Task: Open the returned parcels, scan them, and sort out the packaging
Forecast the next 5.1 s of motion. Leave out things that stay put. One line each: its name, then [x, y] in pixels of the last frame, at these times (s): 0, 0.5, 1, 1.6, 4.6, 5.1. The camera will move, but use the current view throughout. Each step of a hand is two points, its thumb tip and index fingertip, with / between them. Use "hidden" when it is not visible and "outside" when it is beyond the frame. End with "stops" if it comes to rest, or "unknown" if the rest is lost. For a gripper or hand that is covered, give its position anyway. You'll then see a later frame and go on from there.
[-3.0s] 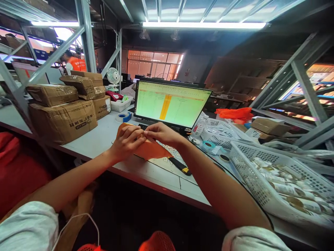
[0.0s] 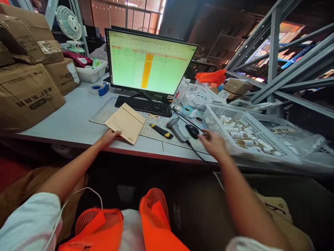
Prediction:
flat tan envelope package: [125, 123] [128, 125] [128, 127] [116, 125] stops
grey barcode scanner: [177, 130] [175, 123] [159, 125] [179, 131] stops
left hand: [123, 132]/[124, 128] [125, 135]/[125, 133] [125, 135]/[126, 133] [104, 125]/[106, 126] stops
right hand: [199, 135]/[200, 131] [168, 124]/[172, 130] [156, 127]/[160, 129] [189, 128]/[192, 123] [191, 131]/[191, 126] [191, 131]/[191, 126]

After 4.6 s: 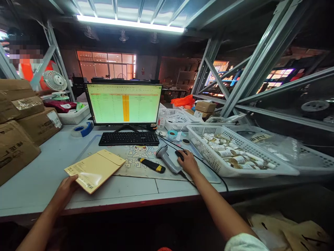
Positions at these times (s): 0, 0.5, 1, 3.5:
black computer mouse: [181, 155] [181, 155] [180, 155] [182, 163]

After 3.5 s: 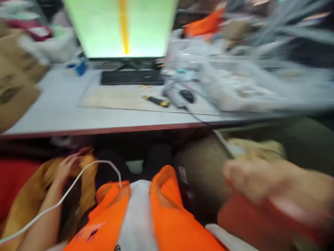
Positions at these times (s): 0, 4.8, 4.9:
grey barcode scanner: [175, 96] [167, 91] [168, 91]

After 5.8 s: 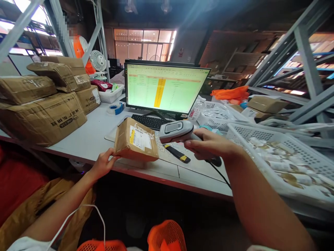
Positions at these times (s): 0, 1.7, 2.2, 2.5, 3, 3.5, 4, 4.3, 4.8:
grey barcode scanner: [182, 132] hidden [194, 144] stops
black and yellow utility knife: [177, 153] [177, 153] [177, 153] [177, 153] [177, 153] [177, 153] [177, 153] [175, 152] [160, 144]
small brown cardboard box with label: [137, 141] [122, 137] [122, 137] [122, 137] [122, 138] [124, 137] [122, 137] [124, 137] [127, 141]
right hand: [183, 142]/[184, 143] [173, 133]/[174, 129] [176, 132]/[176, 126] [175, 132]/[176, 127] [169, 132]/[169, 130] [166, 139]/[166, 136] [168, 135]/[168, 133] [167, 143]/[168, 139] [160, 138]/[155, 132]

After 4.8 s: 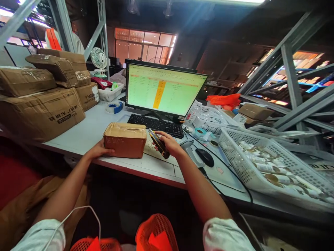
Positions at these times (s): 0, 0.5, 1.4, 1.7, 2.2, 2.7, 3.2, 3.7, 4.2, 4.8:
black and yellow utility knife: [159, 144] [157, 151] [144, 139] [144, 142] [153, 148] [147, 142] [138, 142] [164, 149] hidden hidden
small brown cardboard box with label: [125, 140] [122, 140] [123, 136] [123, 137] [117, 136] [128, 140] [125, 142] [124, 140] stops
left hand: [115, 151]/[116, 140] [115, 151]/[115, 141] [121, 146]/[127, 127] [121, 148]/[129, 130] [115, 148]/[113, 127] [118, 156]/[113, 130] [114, 157]/[108, 132] [108, 152]/[102, 130] [126, 140]/[123, 133] [126, 139]/[123, 132]
right hand: [159, 139]/[154, 133] [151, 142]/[146, 135] [145, 145]/[141, 129] [147, 154]/[142, 138] [157, 149]/[147, 138] [156, 145]/[142, 135] [154, 146]/[139, 137] [167, 152]/[165, 146] [134, 128]/[132, 122] [129, 119]/[134, 126]

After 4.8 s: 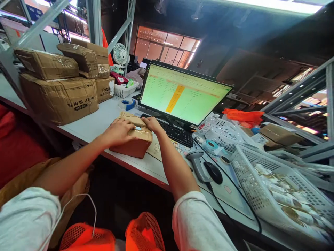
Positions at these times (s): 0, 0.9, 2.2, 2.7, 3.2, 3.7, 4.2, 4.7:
grey barcode scanner: [198, 165] [198, 165] [198, 165] [198, 165] [201, 160] [196, 158] [188, 150] [196, 156]
pink and light blue product box: hidden [139, 132] hidden hidden hidden [146, 146] [147, 153] [137, 143]
right hand: [142, 117]/[145, 125] [154, 114]/[150, 122] unknown

